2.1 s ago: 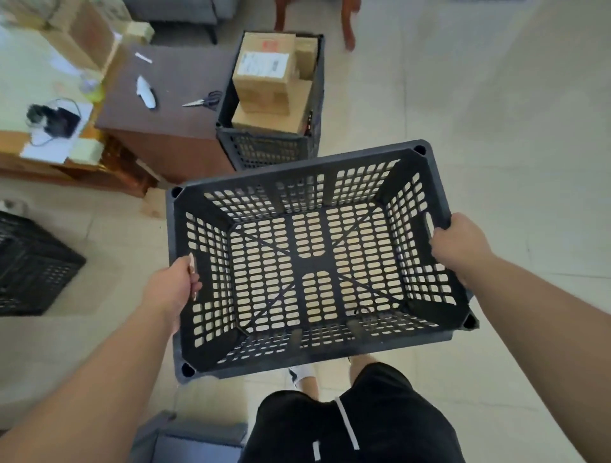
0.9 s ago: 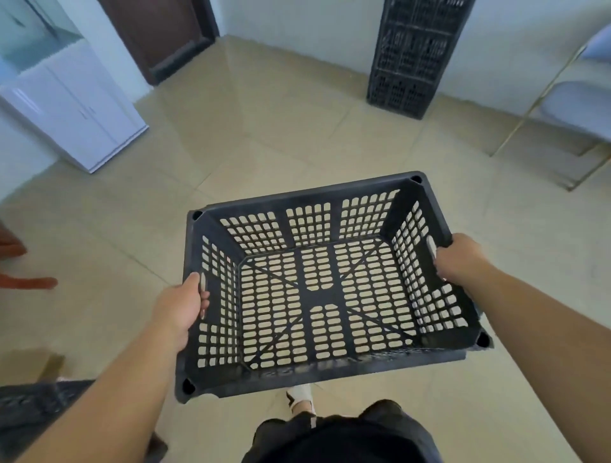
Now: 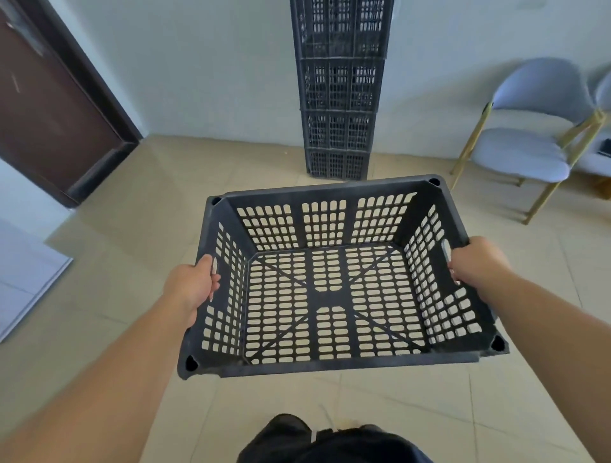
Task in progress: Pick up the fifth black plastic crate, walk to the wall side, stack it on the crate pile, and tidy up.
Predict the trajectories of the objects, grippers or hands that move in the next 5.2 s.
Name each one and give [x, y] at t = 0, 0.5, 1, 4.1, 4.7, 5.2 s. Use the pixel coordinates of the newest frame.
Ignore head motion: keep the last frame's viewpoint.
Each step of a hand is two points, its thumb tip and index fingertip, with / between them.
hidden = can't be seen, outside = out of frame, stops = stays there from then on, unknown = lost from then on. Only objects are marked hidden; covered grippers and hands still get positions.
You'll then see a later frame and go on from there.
black plastic crate: [331, 284] [285, 173] [312, 97] outside outside outside
left hand: [204, 255]/[215, 273] [194, 147]/[202, 164] [239, 70]/[244, 86] outside outside outside
right hand: [457, 260]/[456, 258] [381, 150]/[382, 158] [394, 73]/[394, 80] outside outside outside

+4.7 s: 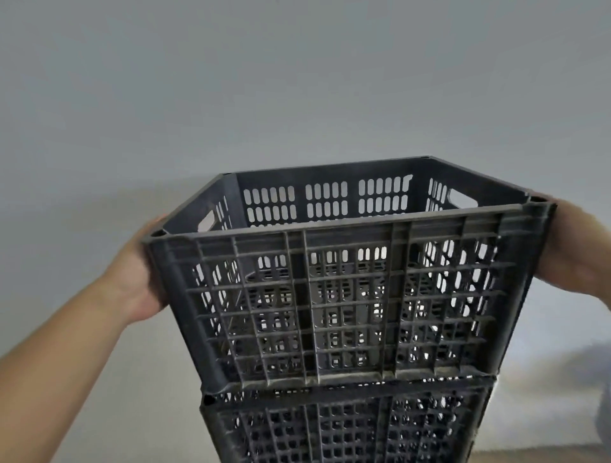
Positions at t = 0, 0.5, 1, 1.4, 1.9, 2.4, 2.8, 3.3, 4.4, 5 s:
black plastic crate: [342, 282] [358, 284] [364, 288] [363, 292] [352, 295] [349, 296] [350, 300] [364, 308] [354, 287] [356, 287]
left hand: [178, 219]/[205, 233] [173, 277]/[215, 274] [193, 284]/[202, 287] [194, 297]/[195, 293] [190, 296]/[196, 292] [188, 297]/[189, 294] [187, 294]/[182, 287] [247, 188]/[237, 159] [305, 228]/[317, 239] [316, 185]/[299, 181]
right hand: [514, 198]/[478, 203] [539, 235]/[482, 240] [494, 273]/[496, 270] [501, 276]/[497, 272] [499, 282]/[493, 278] [497, 283]/[495, 288] [528, 270]/[520, 247] [494, 123]/[482, 98] [365, 205]/[361, 213] [400, 153]/[391, 158]

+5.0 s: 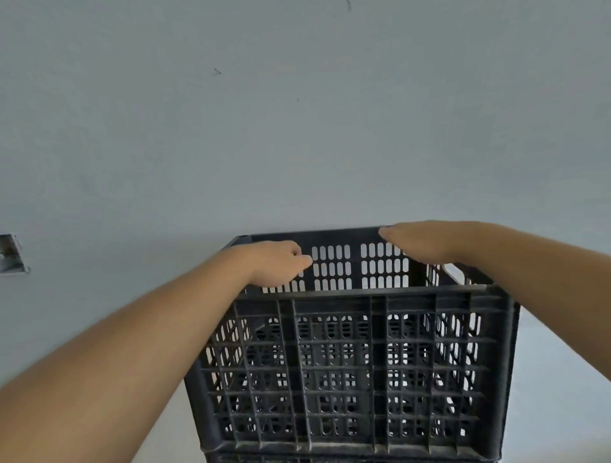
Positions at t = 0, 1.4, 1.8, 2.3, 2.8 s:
black plastic crate: [346, 344] [331, 308] [331, 306] [335, 308] [333, 312]
left hand: [312, 253]/[303, 247] [261, 255]/[260, 244] [292, 226]/[290, 215] [322, 241]/[319, 235] [310, 245]/[312, 234]
right hand: [382, 229]/[381, 230] [410, 248]/[421, 228] [358, 221]/[364, 204] [349, 238]/[352, 231] [361, 237]/[360, 236]

